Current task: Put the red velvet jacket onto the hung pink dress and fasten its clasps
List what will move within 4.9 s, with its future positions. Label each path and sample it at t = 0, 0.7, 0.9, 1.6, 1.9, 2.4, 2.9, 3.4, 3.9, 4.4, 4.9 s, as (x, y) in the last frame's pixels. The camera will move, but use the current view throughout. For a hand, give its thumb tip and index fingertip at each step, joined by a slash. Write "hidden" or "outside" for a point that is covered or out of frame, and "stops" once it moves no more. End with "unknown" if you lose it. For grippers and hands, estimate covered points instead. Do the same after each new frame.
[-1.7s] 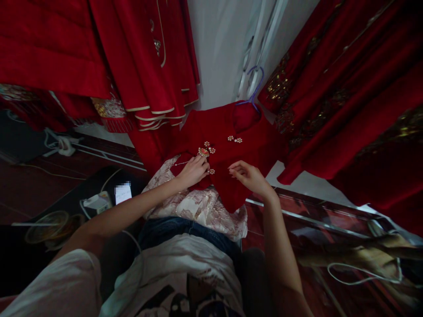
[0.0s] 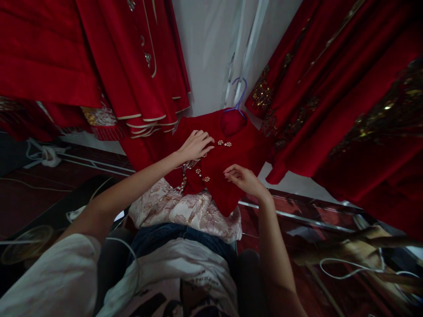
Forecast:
red velvet jacket: (215, 157) (218, 158) (219, 158) (222, 134) (223, 126) (209, 139) (173, 154) stops
pink brocade dress: (188, 210) (188, 210) (188, 210) (188, 210) (188, 210) (204, 191) (203, 193) (204, 192) (200, 196) (207, 194) (207, 195)
left hand: (212, 147)/(214, 144) (227, 142)/(228, 144) (225, 140)/(229, 142) (201, 130)/(200, 132) (194, 122)/(194, 122) (184, 117)/(183, 124) (193, 120)/(194, 119) (177, 128)/(175, 130) (230, 162)/(232, 163) stops
right hand: (227, 175)/(225, 174) (229, 166)/(230, 162) (234, 144)/(236, 139) (248, 141)/(259, 135) (262, 128)/(266, 130) (264, 128)/(253, 139) (259, 132)/(259, 135) (275, 139)/(275, 141) (259, 160)/(256, 159) (287, 149)/(282, 148) (292, 143)/(282, 140)

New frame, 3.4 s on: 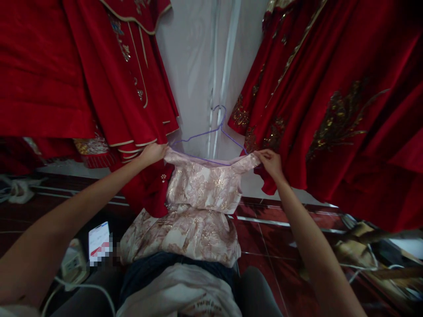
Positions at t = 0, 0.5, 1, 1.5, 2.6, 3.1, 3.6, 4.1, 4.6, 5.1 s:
red velvet jacket: (155, 187) (155, 187) (155, 187) (155, 187) (155, 187) (155, 187) (152, 193) (148, 181) (181, 166) (180, 175)
pink brocade dress: (198, 210) (195, 215) (202, 211) (201, 213) (194, 210) (194, 212) (193, 212) (194, 212) (200, 214) (180, 238)
left hand: (168, 150)/(167, 152) (219, 178)/(222, 178) (221, 178)/(219, 179) (221, 178)/(220, 180) (167, 155)/(169, 157) (186, 140)/(186, 139) (173, 174)/(169, 171) (173, 142)/(172, 144) (200, 116)/(196, 118) (205, 144)/(203, 144)
right hand: (255, 153)/(256, 155) (244, 173)/(242, 172) (266, 161)/(262, 160) (269, 155)/(261, 153) (250, 144)/(252, 152) (247, 145)/(250, 152) (246, 146)/(248, 154) (247, 145)/(248, 154) (246, 146)/(251, 151) (222, 145)/(227, 150)

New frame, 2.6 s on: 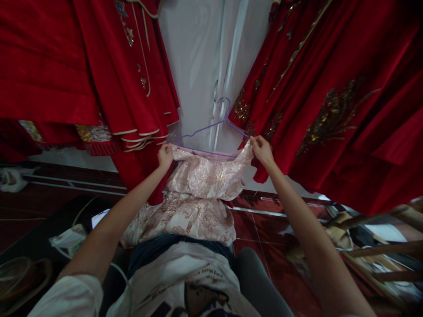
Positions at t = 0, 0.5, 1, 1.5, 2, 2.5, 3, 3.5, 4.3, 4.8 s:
red velvet jacket: (153, 180) (153, 180) (158, 181) (155, 169) (190, 154) (189, 160) (191, 155) (198, 149) (209, 154) (209, 156)
pink brocade dress: (198, 195) (200, 196) (200, 195) (201, 195) (209, 195) (190, 215) stops
left hand: (170, 146)/(172, 147) (190, 131)/(189, 130) (175, 164)/(172, 161) (176, 133)/(175, 135) (204, 108)/(201, 109) (209, 135)/(206, 136) (205, 138)/(201, 139) (204, 140)/(202, 141) (200, 148)/(200, 145) (205, 157)/(206, 152)
right hand: (251, 137)/(253, 144) (249, 137)/(251, 145) (247, 139)/(249, 146) (249, 138)/(249, 146) (248, 138)/(252, 143) (224, 137)/(228, 142) (223, 137)/(228, 134) (263, 143)/(265, 140) (219, 157)/(226, 151) (211, 158)/(212, 153)

